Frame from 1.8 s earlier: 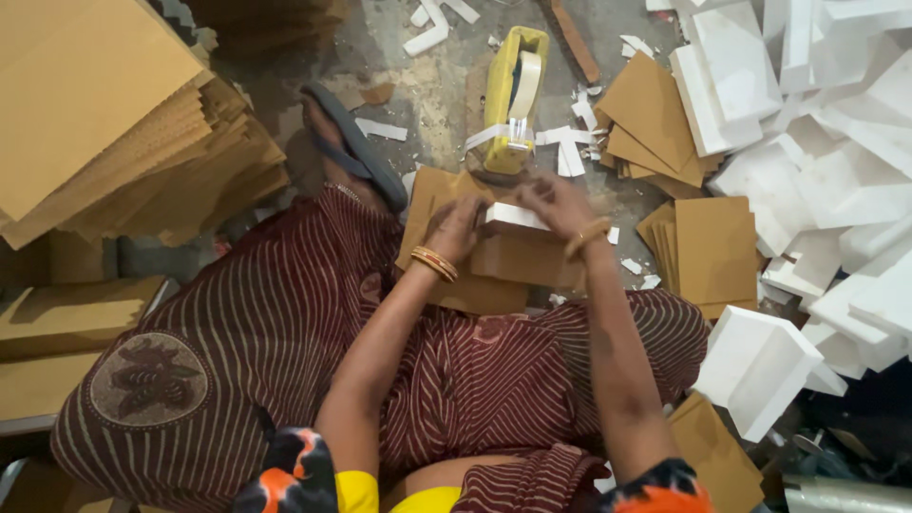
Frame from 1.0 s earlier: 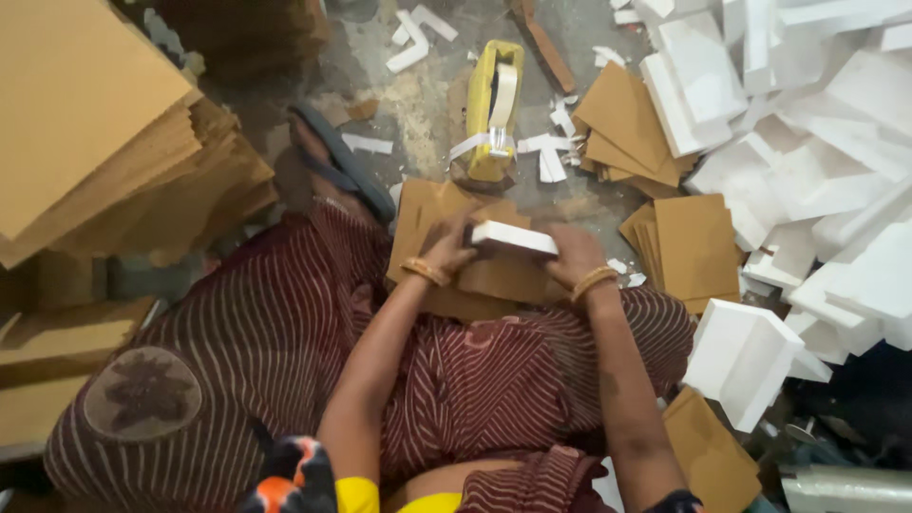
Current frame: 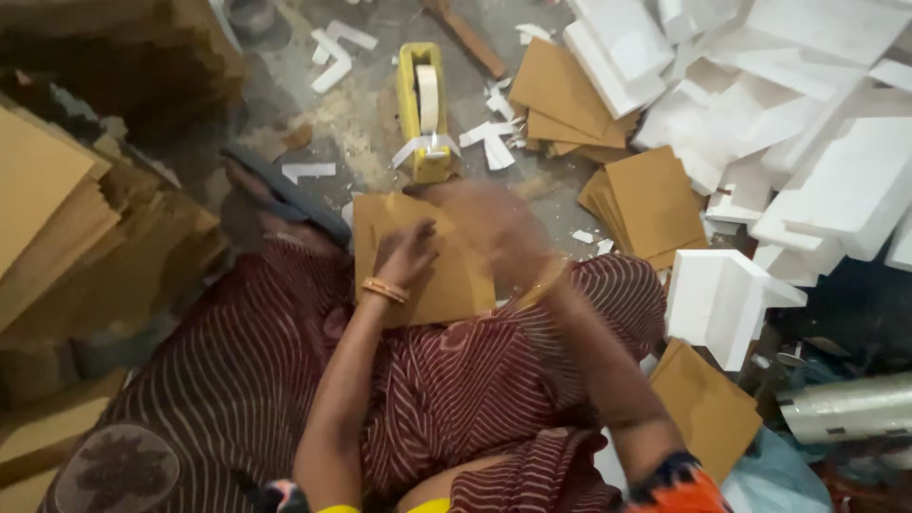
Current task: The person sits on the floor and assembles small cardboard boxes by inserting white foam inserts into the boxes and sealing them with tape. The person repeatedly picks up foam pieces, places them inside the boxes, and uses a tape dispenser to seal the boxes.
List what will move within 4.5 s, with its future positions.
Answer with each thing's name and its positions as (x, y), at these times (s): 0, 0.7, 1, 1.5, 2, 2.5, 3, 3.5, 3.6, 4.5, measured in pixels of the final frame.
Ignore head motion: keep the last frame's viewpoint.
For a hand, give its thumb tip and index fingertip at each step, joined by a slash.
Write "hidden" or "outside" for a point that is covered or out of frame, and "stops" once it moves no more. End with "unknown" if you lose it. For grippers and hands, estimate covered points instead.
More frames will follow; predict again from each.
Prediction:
white L-shaped foam insert: (720, 302) (725, 256) (505, 274) (436, 300) (436, 308) (425, 253) (435, 255) stops
small creased cardboard sheet: (656, 200) (656, 200) (656, 200) (656, 200) (656, 200) (656, 200) (656, 200) (656, 200) (648, 192) (663, 181)
large creased cardboard sheet: (435, 265) (435, 265) (435, 265) (394, 254) (402, 252) (401, 216) (411, 216) hidden hidden hidden
left hand: (436, 257)/(432, 228) (421, 249)/(409, 212) (410, 254)/(397, 220) (394, 247)/(387, 226) (447, 296)/(419, 265) (406, 239)/(408, 213) (413, 244)/(399, 210) (421, 246)/(406, 217) stops
right hand: (462, 237)/(442, 201) (740, 277)/(778, 251) (525, 273)/(524, 245) (475, 275)/(452, 250) (481, 283)/(454, 249) (440, 241)/(449, 203) (459, 234)/(471, 194) (582, 190)/(599, 164) (619, 209)/(653, 187) (682, 214)/(686, 213)

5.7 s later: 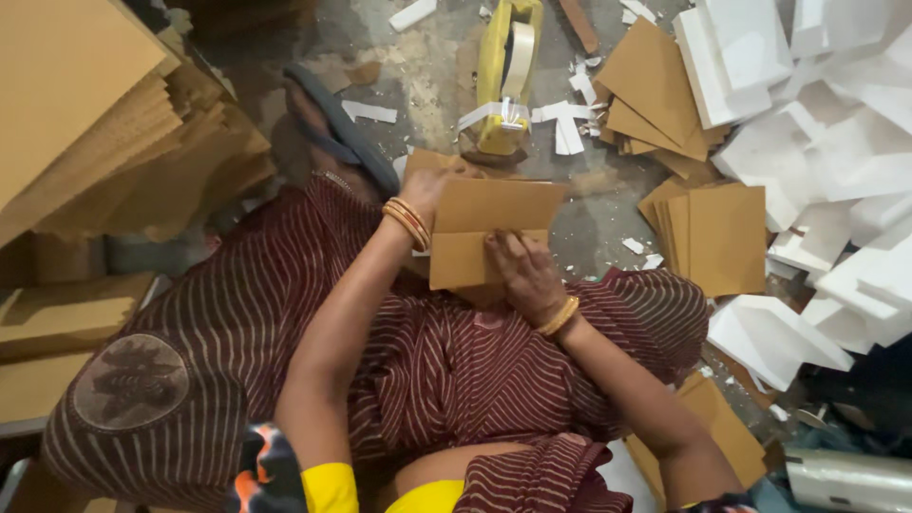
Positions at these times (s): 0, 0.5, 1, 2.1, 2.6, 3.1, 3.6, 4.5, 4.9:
white L-shaped foam insert: (425, 245) (497, 195) (496, 197) (484, 189) (483, 182) (480, 182) (482, 182) (486, 195) (493, 197)
small creased cardboard sheet: (492, 231) (483, 229) (491, 230) (482, 221) (477, 220) (479, 222) (477, 219) (465, 238) (469, 234)
left hand: (472, 196)/(480, 175) (479, 205)/(472, 181) (461, 203)/(466, 183) (468, 204)/(466, 173) (466, 196)/(464, 172) (463, 199)/(462, 172) (457, 187)/(463, 172) (463, 194)/(470, 177) (431, 183)/(444, 154)
right hand: (506, 268)/(492, 237) (485, 255)/(479, 222) (546, 223)/(565, 195) (538, 113)/(528, 109) (513, 207)/(509, 202) (520, 209)/(527, 202) (518, 150)/(510, 152) (533, 167)/(531, 151) (544, 224)/(540, 193)

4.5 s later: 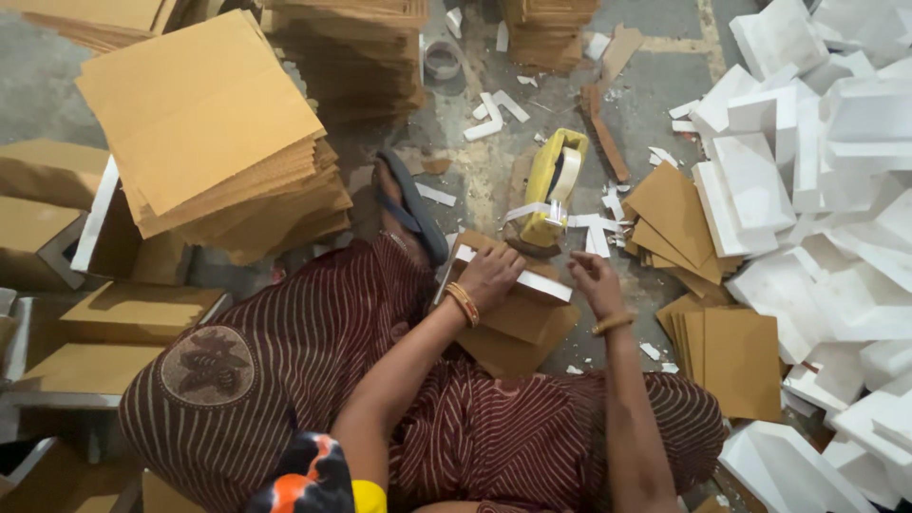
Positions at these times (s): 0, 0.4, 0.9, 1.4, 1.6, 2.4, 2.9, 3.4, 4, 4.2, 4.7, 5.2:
white L-shaped foam insert: (530, 281) (536, 283) (538, 281) (535, 271) (542, 274) (572, 268) (572, 269) (574, 270) (570, 264) (560, 264) (547, 286) (547, 293)
small creased cardboard sheet: (513, 313) (516, 312) (521, 309) (527, 301) (534, 304) (579, 303) (579, 305) (580, 306) (547, 298) (548, 300) (539, 321) (541, 327)
left hand: (510, 276)/(518, 263) (483, 263)/(498, 240) (482, 262)/(497, 247) (494, 264)/(503, 246) (498, 263)/(508, 250) (520, 262)/(527, 246) (525, 263)/(525, 246) (520, 264)/(528, 242) (513, 273)/(527, 244) (515, 274)/(527, 245) (511, 281)/(527, 258) (514, 286)/(519, 270)
right hand: (572, 264)/(572, 250) (578, 316)/(577, 287) (591, 232)/(586, 224) (564, 214)/(556, 209) (566, 212)/(560, 213) (534, 282)/(535, 277) (534, 282)/(532, 280) (530, 286)/(528, 283) (564, 276)/(565, 277) (556, 237)/(560, 239) (540, 268)/(540, 271) (559, 261)/(571, 254)

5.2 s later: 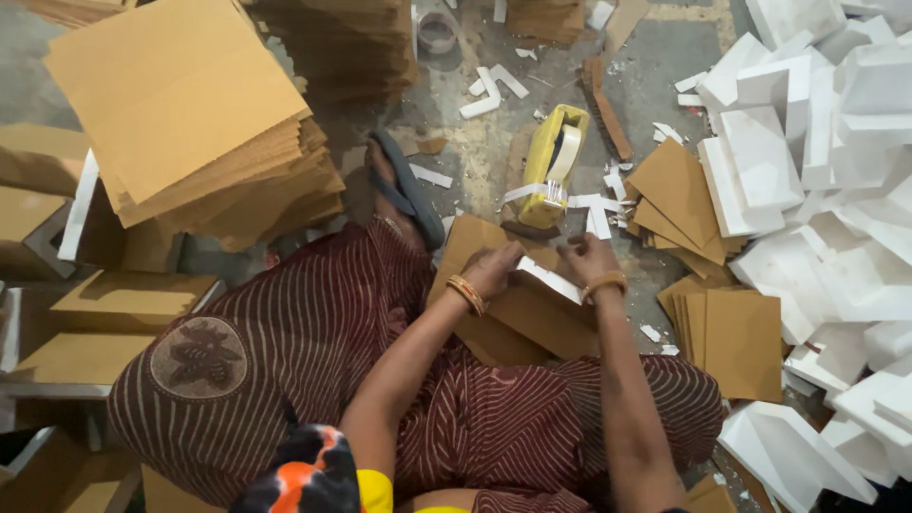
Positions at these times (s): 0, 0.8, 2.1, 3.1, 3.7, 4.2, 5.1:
white L-shaped foam insert: (549, 281) (582, 239) (540, 255) (535, 246) (535, 258) (543, 265) (558, 264)
small creased cardboard sheet: (542, 315) (584, 274) (528, 287) (524, 281) (520, 286) (521, 297) (540, 294)
left hand: (515, 274)/(519, 258) (549, 259)/(548, 236) (517, 255)/(527, 238) (514, 252)/(524, 232) (514, 255)/(523, 241) (520, 266)/(527, 250) (503, 254)/(517, 236)
right hand: (561, 248)/(574, 240) (595, 286)/(595, 281) (575, 217)/(569, 218) (582, 260)/(578, 241) (556, 247)/(550, 241) (568, 259)/(571, 243) (580, 191)/(577, 194)

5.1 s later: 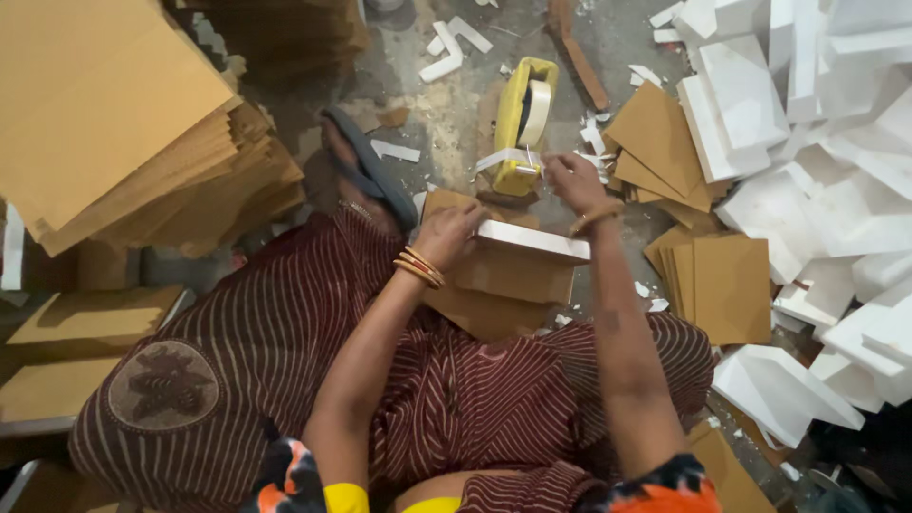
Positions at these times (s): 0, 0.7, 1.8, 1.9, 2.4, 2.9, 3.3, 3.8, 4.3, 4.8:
white L-shaped foam insert: (530, 241) (558, 241) (538, 231) (537, 234) (533, 241) (547, 249) (601, 163) hidden hidden hidden
small creased cardboard sheet: (514, 274) (558, 275) (529, 268) (526, 269) (526, 280) (533, 283) (634, 192) hidden hidden hidden
stack of square cardboard sheets: (484, 308) (484, 308) (484, 308) (484, 308) (484, 308) (484, 308) (484, 308) (474, 282) (478, 272) (475, 275)
left hand: (472, 236)/(486, 215) (498, 240)/(504, 219) (503, 244)/(509, 210) (497, 241)/(503, 215) (491, 243)/(492, 211) (503, 251)/(494, 220) (485, 247)/(474, 219) (474, 255)/(458, 216) (483, 255)/(446, 206) (464, 253)/(426, 208)
right hand: (549, 160)/(546, 163) (511, 266)/(506, 258) (516, 206)/(513, 196) (517, 212)/(519, 213) (534, 232)/(533, 227) (581, 280)/(584, 247) (625, 230)/(640, 239) (485, 238)/(488, 205) (525, 247)/(553, 236) (518, 259)/(521, 248)

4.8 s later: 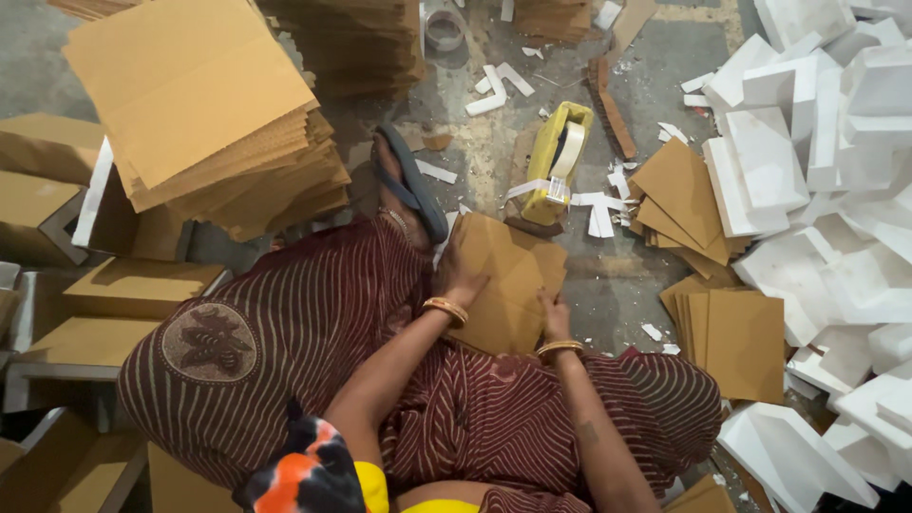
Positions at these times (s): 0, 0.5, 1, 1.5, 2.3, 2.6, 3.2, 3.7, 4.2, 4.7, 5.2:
stack of square cardboard sheets: (504, 285) (509, 285) (532, 301) (601, 346) (522, 278) (512, 279) (509, 260) (542, 250) (540, 239) stops
yellow tape dispenser: (557, 164) (557, 164) (557, 164) (557, 164) (557, 164) (557, 164) (577, 123) (582, 115) stops
left hand: (488, 273)/(458, 226) (487, 269)/(452, 236) (493, 265)/(466, 237) (511, 277)/(503, 221) (485, 268)/(466, 246) (477, 273)/(455, 249) (477, 261)/(458, 234) (517, 241)/(498, 226) (520, 229)/(506, 215) (516, 228)/(489, 206) (556, 280)/(551, 222)
right hand: (540, 285)/(543, 276) (536, 286)/(533, 280) (545, 308)/(548, 297) (596, 328)/(612, 300) (594, 255)/(586, 260) (568, 235)/(602, 211) (555, 202)/(582, 168) (613, 220)/(599, 226) (571, 230)/(572, 225) (568, 225)/(582, 223) (686, 246)/(695, 252)

